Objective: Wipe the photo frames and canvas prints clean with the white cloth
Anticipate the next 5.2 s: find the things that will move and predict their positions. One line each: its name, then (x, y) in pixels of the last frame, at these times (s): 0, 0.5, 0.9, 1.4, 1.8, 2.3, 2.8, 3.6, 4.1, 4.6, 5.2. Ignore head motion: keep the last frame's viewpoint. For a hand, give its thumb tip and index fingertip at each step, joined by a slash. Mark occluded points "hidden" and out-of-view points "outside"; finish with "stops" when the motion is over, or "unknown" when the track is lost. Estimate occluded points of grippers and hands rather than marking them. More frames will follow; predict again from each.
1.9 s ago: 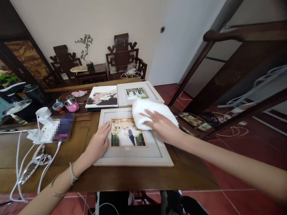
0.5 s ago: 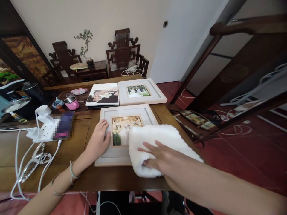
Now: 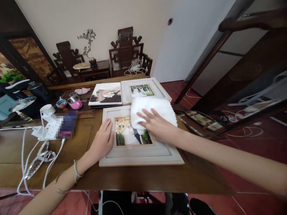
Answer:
white cleaning cloth: (152, 112) (159, 120) (151, 122) (152, 129) (147, 123) (144, 119) (143, 150) (139, 140) (155, 107) (166, 150) (126, 108)
left hand: (113, 132)/(114, 121) (111, 132)/(114, 121) (112, 131)/(114, 121) (112, 132)/(115, 122) (111, 132)/(114, 122) (109, 134)/(114, 122) (109, 134)/(113, 123) (109, 134)/(113, 121) (109, 134)/(114, 123) (107, 135)/(114, 122) (107, 136)/(115, 122)
right hand: (152, 126)/(138, 122) (164, 137)/(139, 132) (148, 134)/(139, 134) (155, 147)/(134, 137) (149, 139)/(132, 135) (145, 135)/(127, 129) (153, 173)/(126, 172) (142, 159)/(123, 158) (157, 117)/(143, 119) (176, 161)/(149, 161) (126, 121)/(117, 118)

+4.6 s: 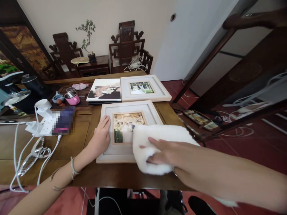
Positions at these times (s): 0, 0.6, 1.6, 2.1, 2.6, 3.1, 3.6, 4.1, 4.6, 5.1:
white cleaning cloth: (165, 148) (125, 105) (182, 139) (163, 108) (180, 145) (169, 146) (160, 148) (156, 156) (132, 121) (131, 139)
left hand: (105, 132)/(112, 119) (105, 133)/(114, 118) (105, 132)/(112, 119) (105, 132)/(111, 119) (105, 131)/(112, 118) (105, 132)/(112, 119) (105, 133)/(112, 119) (105, 133)/(112, 119) (111, 126)/(112, 116) (108, 124)/(112, 116)
right hand: (175, 159)/(147, 158) (125, 118)/(115, 115) (193, 155)/(164, 155) (162, 120)/(147, 120) (168, 166)/(154, 161) (165, 174)/(146, 166) (153, 169)/(137, 167) (141, 183)/(135, 172) (127, 139)/(116, 134) (125, 164)/(113, 156)

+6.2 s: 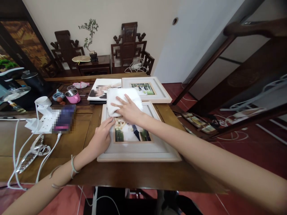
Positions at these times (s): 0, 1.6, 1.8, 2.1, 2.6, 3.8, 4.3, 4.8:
white cleaning cloth: (124, 102) (164, 131) (159, 121) (153, 108) (166, 150) (159, 101) (170, 150) (151, 105)
left hand: (105, 134)/(116, 122) (106, 131)/(113, 119) (106, 131)/(113, 119) (106, 132)/(114, 120) (108, 130)/(113, 119) (112, 128)/(112, 118) stops
right hand: (121, 115)/(114, 113) (164, 148)/(147, 146) unknown

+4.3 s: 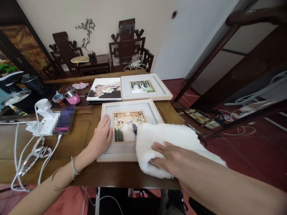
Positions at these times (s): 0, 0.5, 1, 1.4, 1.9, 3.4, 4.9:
white cleaning cloth: (171, 149) (150, 103) (161, 145) (148, 103) (163, 153) (142, 110) (136, 124)
right hand: (170, 172)/(149, 162) (150, 115)/(136, 114) (162, 169)/(138, 157) (149, 115)/(134, 113) (156, 173)/(139, 168) (145, 123)/(128, 122) (136, 139)/(121, 136)

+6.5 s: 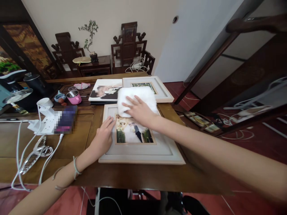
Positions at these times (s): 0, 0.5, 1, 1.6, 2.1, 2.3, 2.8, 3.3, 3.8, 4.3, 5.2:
white cleaning cloth: (137, 102) (174, 110) (180, 124) (180, 129) (184, 143) (175, 157) (166, 154) (139, 151) (174, 149) (130, 113) (127, 115)
left hand: (107, 133)/(117, 121) (107, 132)/(115, 120) (107, 132)/(116, 120) (108, 131)/(116, 120) (108, 131)/(116, 120) (108, 131)/(116, 120) (108, 131)/(116, 120) (108, 130)/(116, 120) (109, 131)/(117, 120) (115, 126)/(113, 113) (115, 127)/(112, 115)
right hand: (131, 114)/(126, 113) (168, 122)/(154, 123) (184, 142)/(157, 137) (178, 147)/(154, 138) (169, 162)/(155, 152) (152, 177)/(145, 169) (149, 179)/(152, 178) (125, 176)/(125, 172) (170, 171)/(169, 178) (120, 130)/(113, 126) (124, 131)/(115, 131)

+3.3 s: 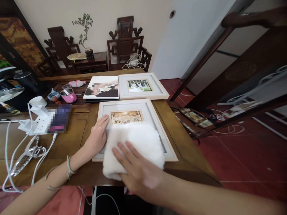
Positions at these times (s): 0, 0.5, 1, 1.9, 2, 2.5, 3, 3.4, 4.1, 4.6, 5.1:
white cleaning cloth: (134, 149) (167, 146) (124, 111) (122, 113) (123, 107) (114, 104) (155, 100) (176, 144) (161, 133) (155, 104) (175, 147)
left hand: (103, 129)/(111, 118) (104, 130)/(112, 118) (108, 124)/(107, 111) (109, 125)/(107, 113) (110, 126)/(107, 113) (103, 134)/(115, 125) (103, 132)/(112, 120) (102, 131)/(112, 120) (103, 130)/(111, 119) (104, 130)/(111, 119) (107, 128)/(111, 118)
right hand: (119, 174)/(119, 170) (163, 168)/(162, 175) (115, 128)/(108, 125) (119, 129)/(110, 129) (119, 120)/(111, 119) (113, 116)/(104, 116) (153, 110)/(140, 113) (188, 157)/(157, 159) (162, 150)/(143, 146) (155, 119)/(139, 116) (173, 169)/(150, 162)

